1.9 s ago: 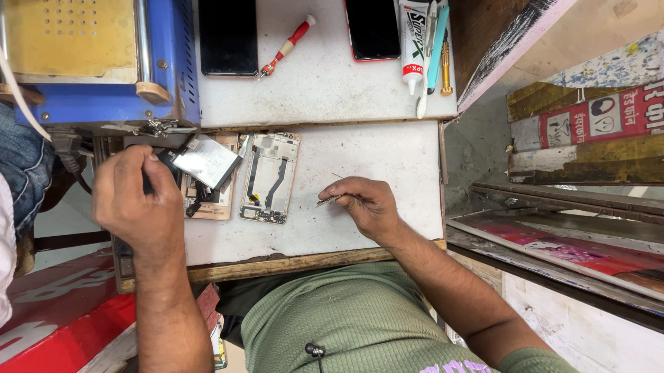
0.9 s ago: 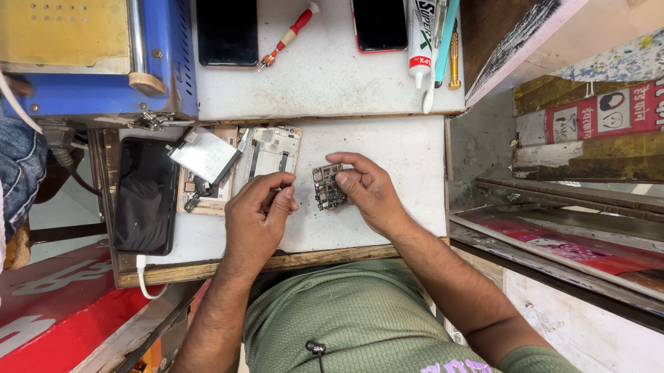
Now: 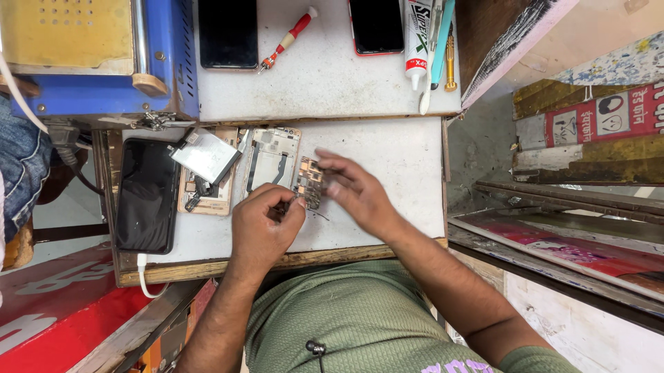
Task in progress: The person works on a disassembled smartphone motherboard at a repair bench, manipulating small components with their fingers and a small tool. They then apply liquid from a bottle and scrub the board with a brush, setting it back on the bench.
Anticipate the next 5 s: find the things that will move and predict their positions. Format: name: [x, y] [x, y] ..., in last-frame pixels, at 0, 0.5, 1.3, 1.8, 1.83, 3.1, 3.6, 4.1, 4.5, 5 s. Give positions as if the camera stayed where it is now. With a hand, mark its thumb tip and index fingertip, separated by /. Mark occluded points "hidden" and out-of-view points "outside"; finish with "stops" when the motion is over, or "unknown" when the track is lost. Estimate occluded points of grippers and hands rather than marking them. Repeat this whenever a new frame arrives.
smartphone motherboard: [310, 183] [327, 183] [326, 183] [339, 187] [339, 186] [337, 186] [338, 186] [338, 191] stops
left hand: [303, 201]/[300, 201] [285, 189]/[290, 174] [305, 195]/[303, 182] [321, 202]/[315, 180] [321, 202]/[317, 182] [315, 193]/[313, 182] [319, 197]/[322, 191] [320, 198]/[320, 189] [316, 195]/[314, 184] [313, 194]/[310, 181]
right hand: [329, 191]/[321, 161] [345, 176]/[320, 171] [345, 179]/[326, 164] [347, 188]/[322, 167] [347, 187]/[326, 168] [335, 193]/[336, 179] stops

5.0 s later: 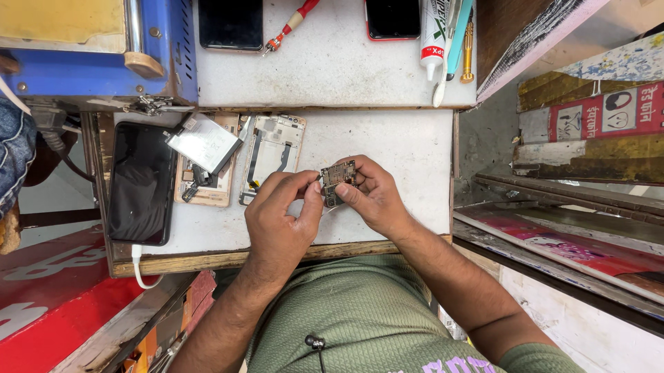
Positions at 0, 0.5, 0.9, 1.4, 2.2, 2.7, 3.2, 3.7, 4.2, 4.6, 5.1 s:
smartphone motherboard: [337, 182] [345, 185] [347, 187] [346, 190] [346, 190] [347, 190] [349, 189] [349, 189] [353, 182] [358, 183] [354, 178]
left hand: [315, 186]/[312, 172] [323, 188]/[322, 179] [327, 192]/[331, 185] [322, 191]/[320, 181] [323, 191]/[318, 180] [322, 188]/[319, 178] [326, 191]/[328, 184] [324, 193]/[329, 190] [321, 193]/[322, 189] [317, 200]/[316, 193] [329, 195]/[332, 185]
right hand: [340, 188]/[335, 173] [345, 184]/[342, 180] [346, 186]/[343, 185] [343, 194]/[341, 183] [343, 193]/[340, 183] [344, 192]/[339, 183] [347, 190]/[341, 185] [346, 189]/[342, 186] [357, 175]/[347, 175] [364, 171]/[349, 172] [355, 172]/[347, 169]

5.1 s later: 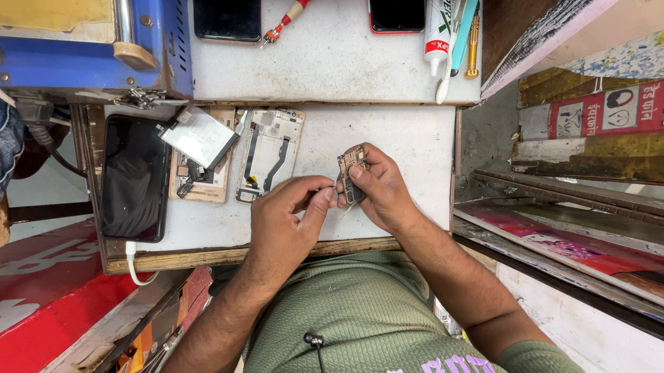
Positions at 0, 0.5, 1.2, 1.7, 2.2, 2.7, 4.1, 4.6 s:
left hand: [327, 192]/[330, 182] [328, 184]/[326, 175] [324, 181]/[324, 175] [326, 182]/[332, 184] [330, 183]/[334, 189] [332, 186]/[332, 182] [338, 182]/[345, 185] [335, 184]/[338, 184]
right hand: [354, 168]/[346, 165] [347, 172]/[343, 167] [341, 173]/[340, 169] [343, 177]/[344, 173] [345, 177]/[345, 175] [351, 169]/[348, 168] stops

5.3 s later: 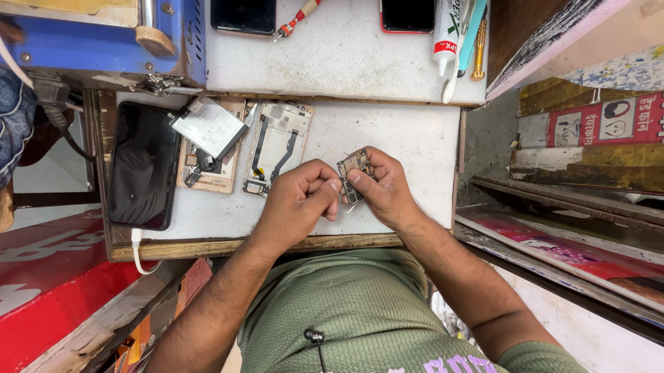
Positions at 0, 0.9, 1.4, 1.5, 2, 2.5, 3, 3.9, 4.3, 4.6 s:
smartphone motherboard: [355, 174] [358, 166] [349, 168] [346, 168] [340, 165] [339, 165] [343, 165] [350, 161] [343, 164] [342, 165]
left hand: [338, 182]/[340, 190] [317, 182]/[318, 178] [319, 192]/[314, 179] [320, 183]/[318, 167] [325, 174]/[322, 166] [327, 170]/[325, 165] [323, 169]/[322, 158] [321, 185]/[316, 173] [328, 173]/[326, 173] [329, 174]/[323, 173]
right hand: [352, 172]/[348, 171] [366, 159]/[354, 159] [353, 160]/[343, 145] [349, 160]/[338, 143] [343, 155]/[328, 141] [340, 157]/[325, 144] [347, 154]/[333, 139] [361, 153]/[348, 147] [351, 161]/[342, 150] [349, 163]/[341, 151]

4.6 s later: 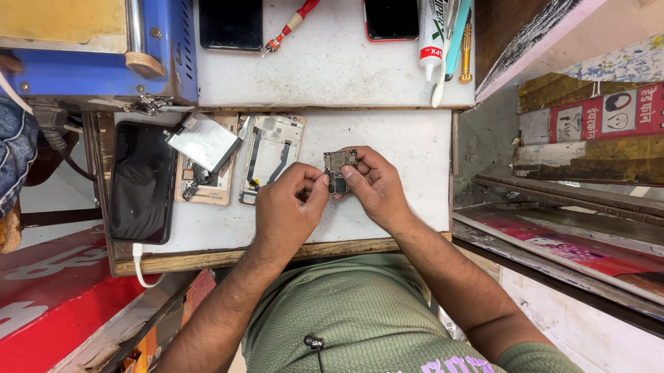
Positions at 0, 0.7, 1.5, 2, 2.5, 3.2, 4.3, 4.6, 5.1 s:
smartphone motherboard: [339, 171] [347, 175] [346, 175] [347, 171] [340, 170] [342, 173] [361, 206] stops
small black phone component: hidden hidden hidden [315, 178] [318, 195] hidden hidden hidden hidden
left hand: [327, 180]/[320, 181] [332, 183]/[332, 185] [334, 183]/[337, 184] [315, 184]/[315, 177] [317, 185]/[313, 165] [328, 166]/[328, 160] [339, 204]/[340, 189] [341, 207]/[342, 192] [340, 201]/[341, 185]
right hand: [346, 169]/[338, 157] [352, 171]/[342, 169] [351, 169]/[341, 170] [354, 162]/[341, 158] [345, 165]/[334, 150] [345, 167]/[333, 157] [382, 215]/[352, 178] [384, 214]/[348, 179] [378, 203]/[341, 172]

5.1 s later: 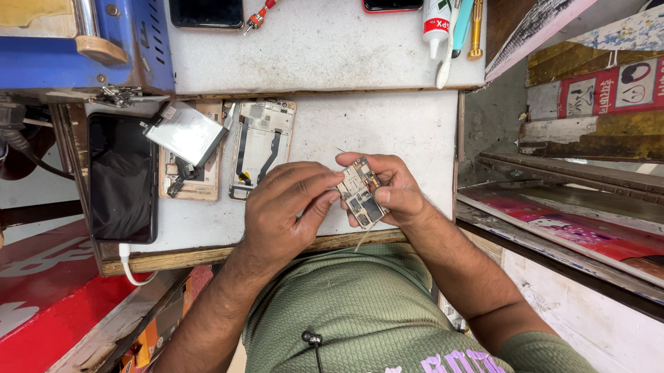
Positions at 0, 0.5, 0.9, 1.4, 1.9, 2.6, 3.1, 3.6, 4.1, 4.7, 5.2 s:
smartphone motherboard: [361, 193] [337, 169] [338, 165] [359, 161] [354, 164] [352, 162] [355, 158] [355, 156] [354, 160] [352, 160] [348, 161]
small black phone component: hidden hidden hidden hidden [326, 173] [333, 160] [334, 155] [333, 158] [331, 162] [330, 159] [328, 155]
left hand: [338, 191]/[338, 174] [319, 169]/[322, 159] [328, 163]/[323, 153] [307, 193]/[306, 178] [327, 180]/[323, 165] [331, 167]/[329, 159] [333, 162]/[332, 158] [328, 169]/[325, 169] [330, 170]/[325, 159] [327, 165]/[325, 155] [325, 163]/[324, 153]
right hand: [378, 191]/[339, 158] [343, 170]/[335, 139] [344, 164]/[337, 135] [364, 146]/[345, 140] [359, 152]/[346, 150] [354, 156]/[345, 151] [353, 155]/[346, 148] [357, 152]/[349, 146] [354, 157]/[347, 153] [352, 154]/[346, 149] [348, 157]/[346, 151]

